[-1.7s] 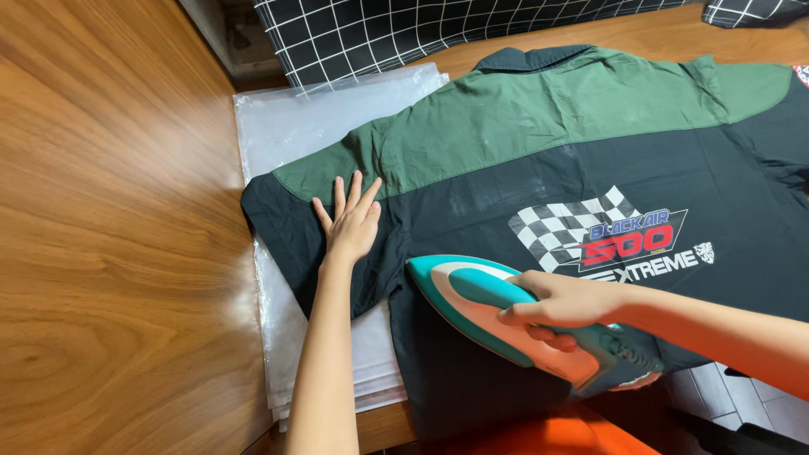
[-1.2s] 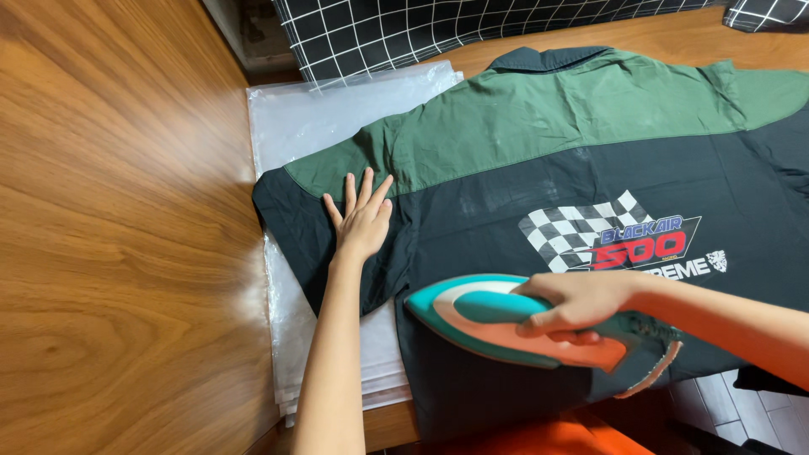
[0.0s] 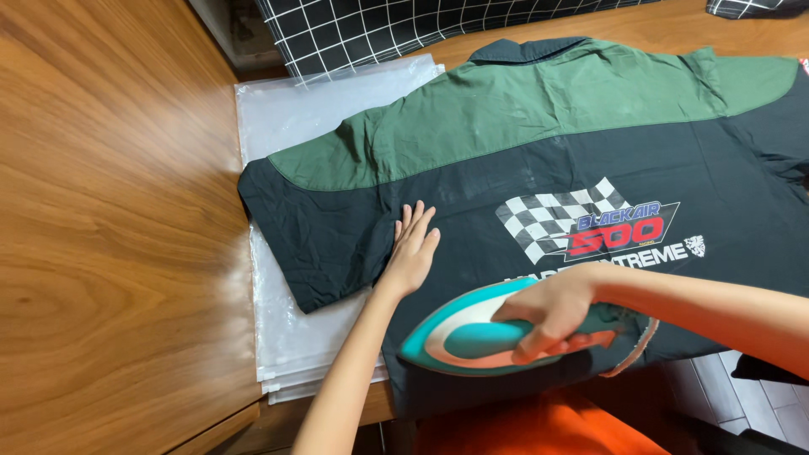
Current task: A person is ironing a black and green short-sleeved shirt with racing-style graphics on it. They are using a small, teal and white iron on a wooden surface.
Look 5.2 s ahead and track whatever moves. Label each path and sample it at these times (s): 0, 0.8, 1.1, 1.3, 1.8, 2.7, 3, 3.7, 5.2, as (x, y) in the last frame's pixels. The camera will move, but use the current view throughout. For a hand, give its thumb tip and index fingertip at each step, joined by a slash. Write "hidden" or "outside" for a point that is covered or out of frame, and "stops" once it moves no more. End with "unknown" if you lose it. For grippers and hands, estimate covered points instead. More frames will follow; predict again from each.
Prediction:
teal and white iron: (512, 329) (552, 314) (544, 315) (492, 327) (522, 350) (504, 367) (548, 357) (542, 332) (535, 256)
left hand: (436, 231)/(435, 209) (430, 223)/(440, 210) (433, 224)/(441, 209) (433, 224)/(439, 208) (431, 225)/(436, 206) (432, 226)/(436, 207) (434, 229)/(437, 208) (438, 233)/(437, 212) (448, 298)/(436, 264)
right hand: (520, 357)/(536, 353) (560, 340)/(580, 334) (553, 341)/(568, 336) (491, 359)/(501, 347) (544, 400)/(555, 380) (513, 423)/(547, 408) (569, 407)/(584, 389) (540, 358)/(552, 354) (516, 240)/(537, 239)

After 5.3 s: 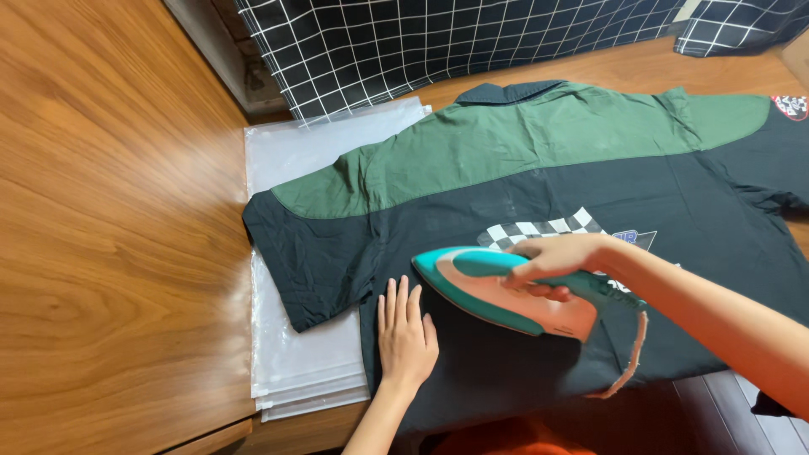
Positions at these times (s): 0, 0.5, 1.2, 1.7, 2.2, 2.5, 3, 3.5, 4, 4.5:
teal and white iron: (511, 291) (480, 223) (463, 200) (470, 162) (494, 185) (489, 162) (512, 192) (464, 197) (429, 192) (371, 218)
left hand: (425, 316)/(418, 286) (435, 284)/(415, 246) (423, 257)/(417, 251) (439, 252)/(420, 217) (436, 253)/(417, 218) (436, 253)/(418, 219) (436, 252)/(418, 218) (435, 262)/(436, 244) (300, 302)/(279, 306) (320, 309)/(296, 303)
right hand: (506, 289)/(532, 284) (469, 212)/(497, 211) (446, 177)/(463, 180) (455, 116)/(465, 126) (481, 143)/(491, 155) (485, 116)/(491, 126) (511, 149)/(519, 160) (449, 160)/(460, 171) (415, 183)/(444, 183) (352, 228)/(383, 213)

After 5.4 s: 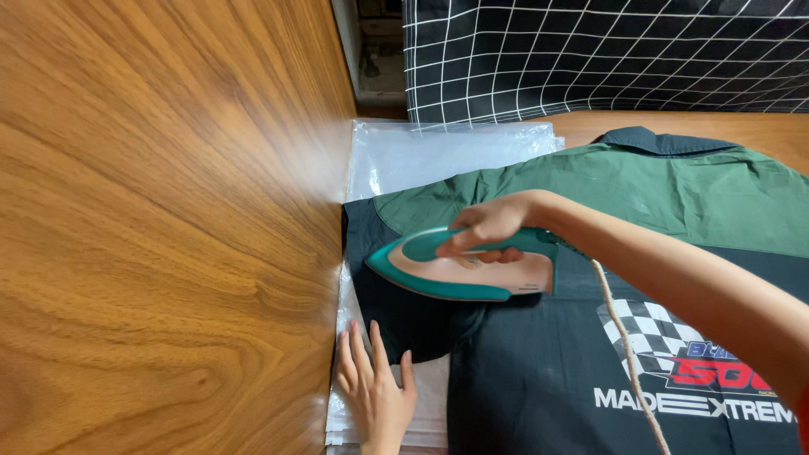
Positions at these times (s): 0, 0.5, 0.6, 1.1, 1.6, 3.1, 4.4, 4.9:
teal and white iron: (465, 264) (458, 267) (453, 255) (476, 281) (488, 280) (545, 254) (542, 255) (506, 246)
right hand: (439, 256)/(482, 264) (427, 249)/(478, 258) (415, 231)/(472, 245) (436, 254)/(488, 268) (448, 254)/(501, 270) (523, 196)/(549, 225) (518, 200)/(546, 233) (477, 208)/(476, 235)

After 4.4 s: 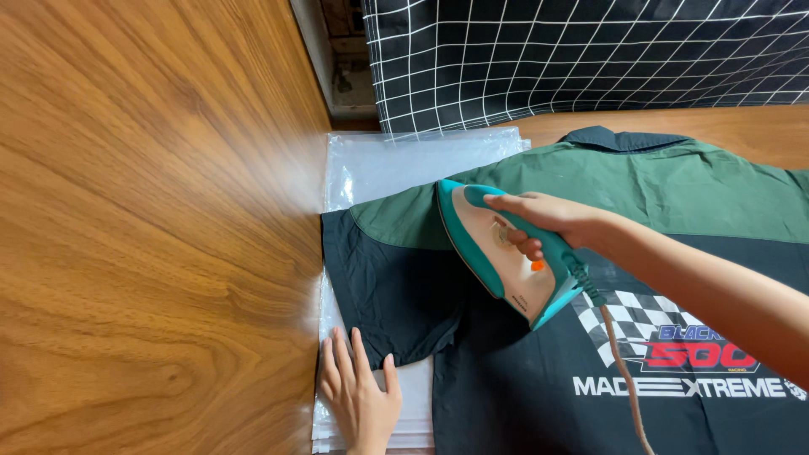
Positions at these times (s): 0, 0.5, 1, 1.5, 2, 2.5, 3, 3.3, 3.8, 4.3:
teal and white iron: (511, 249) (476, 242) (442, 238) (437, 237) (456, 285) (458, 278) (445, 292) (435, 241) (446, 294) (429, 242)
left hand: (389, 358)/(356, 331) (390, 358)/(355, 331) (385, 334)/(368, 314) (366, 202)/(370, 226) (368, 212)/(366, 231) (361, 302)/(370, 306) (389, 397)/(388, 370) (387, 396)/(388, 369) stops
right hand: (485, 199)/(513, 228) (445, 208)/(447, 234) (418, 228)/(462, 226) (416, 235)/(443, 232) (447, 304)/(470, 291) (444, 294)/(473, 280) (436, 309)/(464, 287) (407, 239)/(453, 234) (433, 311)/(463, 291) (392, 232)/(435, 239)

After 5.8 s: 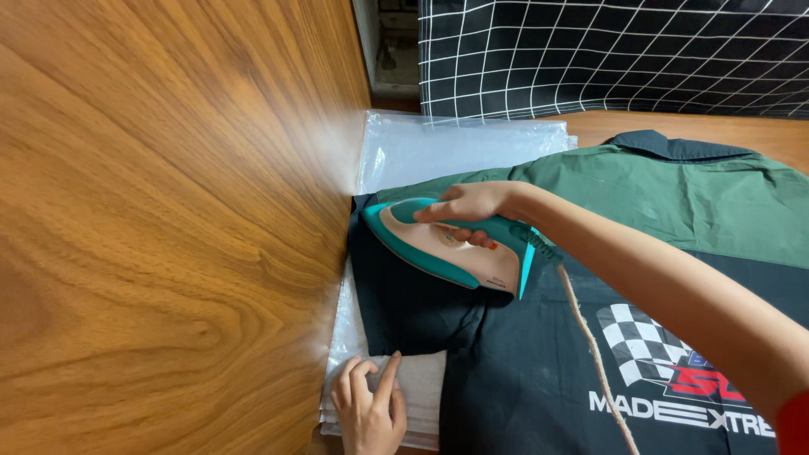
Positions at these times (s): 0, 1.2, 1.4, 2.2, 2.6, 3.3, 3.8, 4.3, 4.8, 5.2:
teal and white iron: (453, 243) (495, 271) (464, 252) (491, 288) (544, 241) (598, 313) (579, 282) (560, 260) (560, 293) (553, 244)
left hand: (391, 383)/(399, 355) (392, 381)/(398, 356) (393, 381)/(398, 354) (391, 381)/(398, 356) (392, 380)/(398, 356) (476, 254)/(482, 227) (449, 241)/(440, 209) (419, 234)/(408, 206) stops
right hand: (411, 219)/(462, 231) (470, 267)/(515, 267) (426, 232)/(477, 247) (457, 268)/(509, 289) (517, 189)/(530, 218) (577, 266)/(587, 294) (562, 239)/(573, 265) (539, 220)/(559, 245) (542, 272)/(570, 291) (533, 200)/(549, 227)

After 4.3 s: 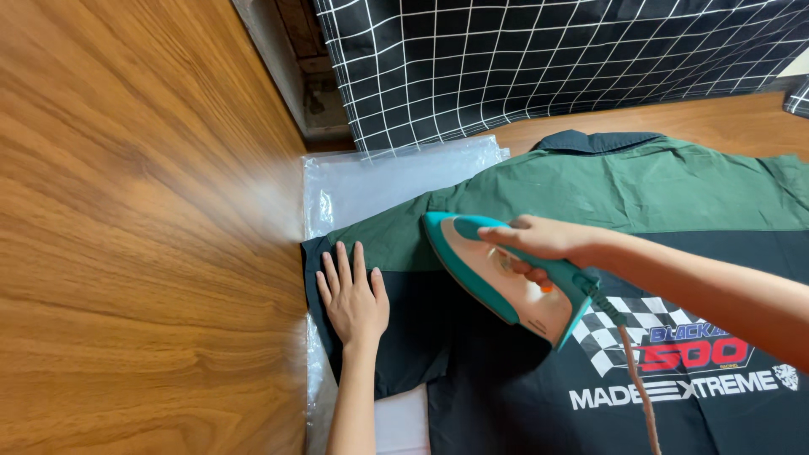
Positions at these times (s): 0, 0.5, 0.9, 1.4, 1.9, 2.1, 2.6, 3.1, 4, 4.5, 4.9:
teal and white iron: (511, 274) (516, 308) (502, 260) (511, 347) (462, 311) (450, 314) (408, 301) (484, 260) (518, 249) (548, 273) (542, 250)
left hand: (375, 271)/(358, 245) (372, 270)/(355, 244) (371, 271)/(358, 244) (364, 261)/(361, 241) (337, 350)/(335, 328) (347, 370)/(339, 364) (372, 355)/(338, 322) (394, 330)/(377, 294) (434, 271)/(430, 243) stops
right hand: (483, 239)/(507, 259) (496, 290)/(526, 304) (474, 221)/(495, 244) (491, 360)/(526, 356) (424, 295)/(479, 317) (436, 328)/(467, 312) (367, 290)/(417, 299) (453, 213)/(483, 239) (500, 195)/(509, 218) (539, 226)/(547, 253) (530, 197)/(538, 223)

